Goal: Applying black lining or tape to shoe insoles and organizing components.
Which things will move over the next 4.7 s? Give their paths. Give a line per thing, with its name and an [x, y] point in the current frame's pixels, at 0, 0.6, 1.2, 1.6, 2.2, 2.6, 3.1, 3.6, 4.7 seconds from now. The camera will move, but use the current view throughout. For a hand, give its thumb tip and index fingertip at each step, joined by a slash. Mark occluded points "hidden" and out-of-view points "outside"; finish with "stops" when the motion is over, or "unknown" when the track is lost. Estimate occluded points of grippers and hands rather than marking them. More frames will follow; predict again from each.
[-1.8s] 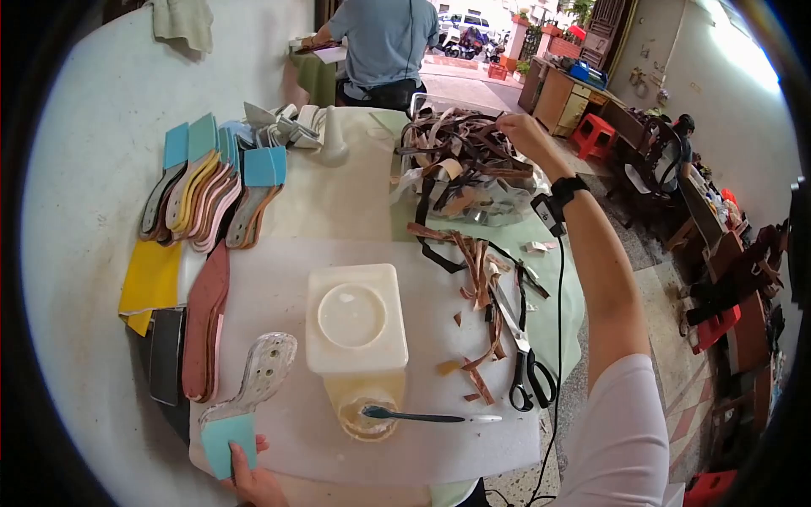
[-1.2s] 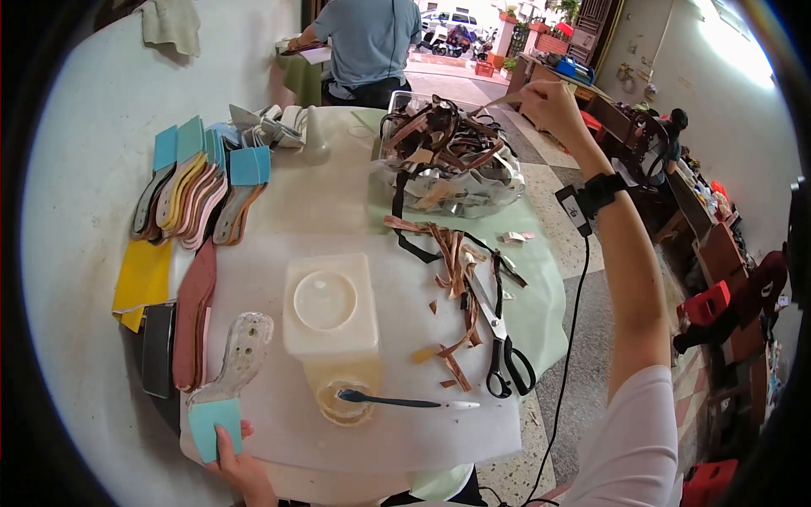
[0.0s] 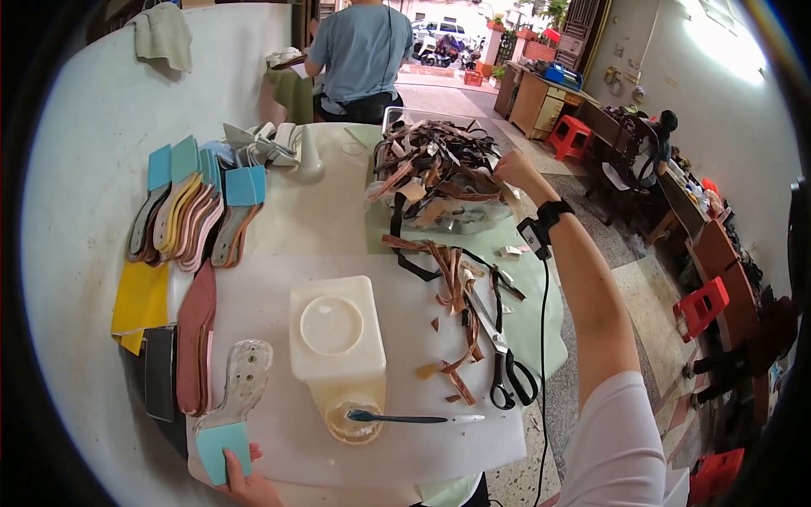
grey insole with light blue toe: [236, 406] [236, 402] [220, 394] [227, 401] [394, 452] [429, 459] [422, 489] stops
long black edging strip: hidden [487, 135] [609, 286] [606, 451] [527, 479] outside outside outside outside
left hand: [228, 450]/[233, 439] [230, 451]/[231, 440] [216, 441]/[215, 427] [226, 449]/[227, 433] [342, 498]/[346, 484] [400, 493]/[393, 474] outside/[409, 493] outside/[414, 494] [401, 504]/[406, 489]
right hand: [494, 172]/[496, 174] [533, 131]/[526, 130] [720, 237]/[711, 183] [690, 392]/[687, 388] [567, 439]/[561, 429] [527, 495]/[529, 495] [479, 499]/[478, 497] [469, 491]/[470, 487] [458, 487]/[465, 481]

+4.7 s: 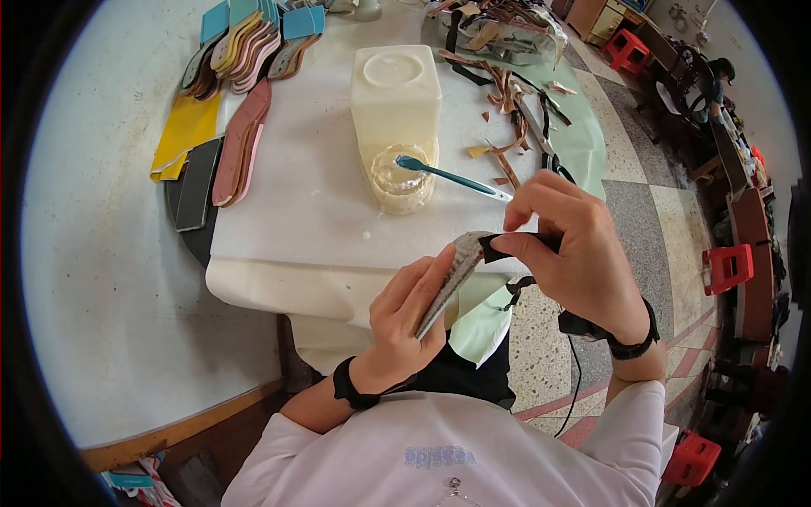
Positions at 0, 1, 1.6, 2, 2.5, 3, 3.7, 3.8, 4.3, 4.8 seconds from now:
grey insole with light blue toe: [461, 264] [457, 268] [472, 268] [484, 284] [465, 218] [477, 214] [476, 224] [476, 224] [487, 228] [503, 236]
long black edging strip: [525, 281] [513, 293] [503, 289] [494, 265] [481, 233] [526, 250] [491, 259] [491, 258] [494, 255] [507, 254]
left hand: [436, 290]/[449, 247] [432, 293]/[449, 247] [463, 297]/[463, 244] [489, 306]/[480, 246] [442, 268]/[462, 219] [418, 264]/[442, 228] [405, 273]/[432, 241] [406, 272]/[433, 240] [416, 276]/[448, 240] [447, 269]/[469, 237]
right hand: [510, 240]/[518, 228] [510, 255]/[497, 248] [503, 254]/[499, 239] [501, 272]/[503, 259] [503, 251]/[494, 216] [527, 261]/[540, 234] [515, 263]/[533, 273] [515, 261]/[533, 272] [521, 253]/[538, 269] [539, 268]/[553, 259]

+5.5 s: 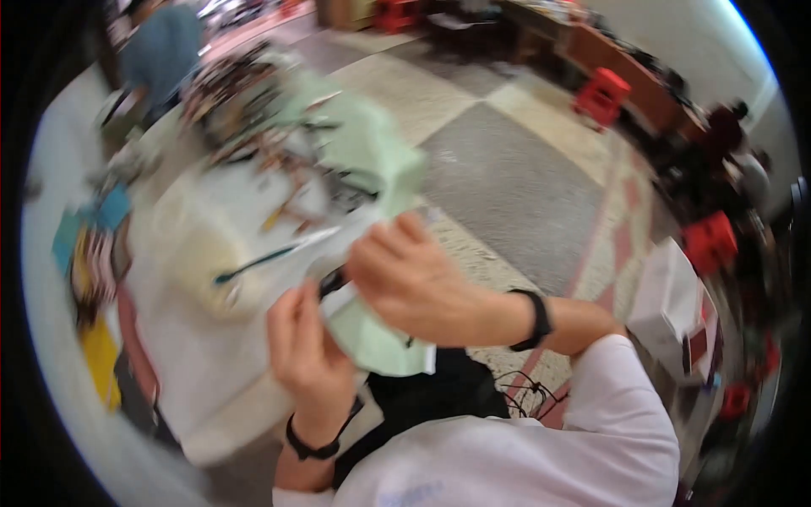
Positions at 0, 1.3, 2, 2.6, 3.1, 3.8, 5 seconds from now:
grey insole with light blue toe: [324, 270] hidden [296, 280] [319, 292] [338, 299] [325, 317] [302, 310]
long black edging strip: [333, 281] hidden [332, 246] [350, 276] [364, 287] [346, 297] [323, 321]
left hand: [312, 320]/[311, 284] [313, 333]/[297, 297] [280, 339]/[254, 310] [280, 355]/[258, 325] [301, 362]/[270, 323] [315, 336]/[309, 309] [270, 358]/[266, 330]
right hand: [374, 296]/[376, 281] [334, 287]/[314, 281] [415, 272]/[427, 232] [394, 255]/[415, 119] [398, 256]/[363, 146] [372, 249]/[311, 178] [512, 182]/[329, 100]

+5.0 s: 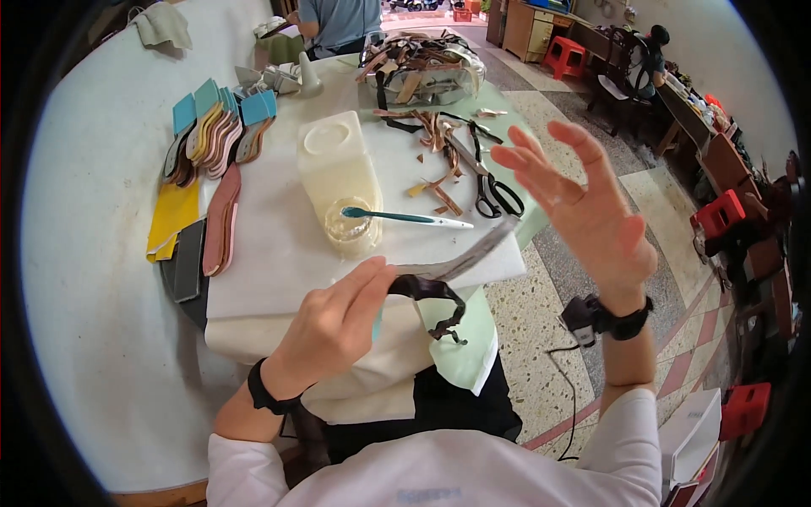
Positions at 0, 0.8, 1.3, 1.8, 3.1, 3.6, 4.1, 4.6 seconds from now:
grey insole with light blue toe: [424, 270] [440, 284] [436, 284] [432, 267] [417, 294] [418, 298] [411, 303] [407, 309]
long black edging strip: [437, 289] [458, 261] [456, 261] [460, 277] [452, 312] [459, 312] [452, 313] [439, 317]
left hand: [368, 295]/[385, 269] [408, 299]/[414, 280] [405, 304]/[412, 280] [382, 311]/[389, 273] [363, 325]/[377, 293] [376, 328]/[410, 310] [375, 335]/[405, 307] [370, 343]/[395, 313]
right hand: [653, 235]/[548, 118] [478, 333]/[513, 197] [490, 327]/[569, 187] [514, 274]/[482, 287] [487, 314]/[495, 314] [489, 313]/[501, 316] [483, 313]/[492, 311] [469, 335]/[458, 322]

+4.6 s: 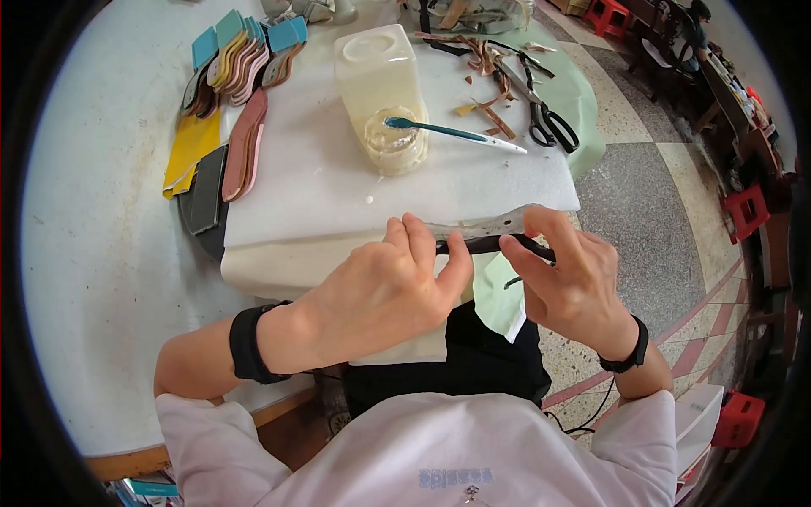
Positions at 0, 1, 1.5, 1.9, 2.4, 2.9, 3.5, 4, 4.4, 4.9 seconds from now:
grey insole with light blue toe: [459, 229] [517, 218] [548, 215] [514, 225] [502, 228] [499, 231] [491, 248] [478, 262] [463, 265] [388, 275]
long black edging strip: [494, 242] [487, 245] [514, 239] [535, 234] [547, 248] [554, 253] [550, 251] [554, 254] [536, 235] [421, 223]
left hand: [412, 268]/[444, 234] [435, 273]/[456, 242] [478, 258]/[488, 243] [462, 256]/[477, 239] [452, 264]/[463, 235] [448, 269]/[460, 240] [441, 276]/[456, 249] [430, 282]/[445, 260] [395, 288]/[402, 270] [360, 301]/[352, 293]
right hand: [524, 267]/[516, 249] [503, 251]/[509, 248] [515, 266]/[519, 255] [543, 264]/[566, 249] [563, 267]/[572, 262] [574, 258]/[594, 259] [571, 243]/[596, 246] [572, 241]/[579, 240] [550, 222]/[558, 234] [440, 196]/[447, 207]

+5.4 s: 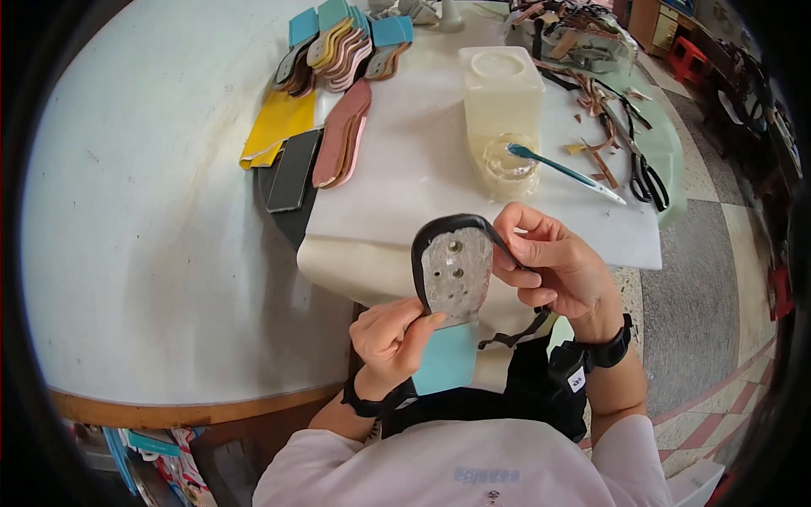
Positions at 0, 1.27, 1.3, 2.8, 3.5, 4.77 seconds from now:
grey insole with light blue toe: [454, 298] [434, 294] [434, 294] [437, 277] [433, 272] [437, 282]
long black edging strip: [469, 221] [431, 200] [431, 200] [421, 173] [414, 161] [429, 167]
left hand: [437, 311]/[424, 309] [421, 302]/[416, 307] [421, 303]/[417, 307] [420, 279]/[421, 282] [413, 266]/[417, 274] [416, 269]/[421, 276]
right hand: [512, 235]/[514, 239] [482, 265]/[465, 242] [482, 265]/[464, 241] [487, 285]/[465, 252] [495, 293]/[469, 258] [511, 300]/[482, 271]

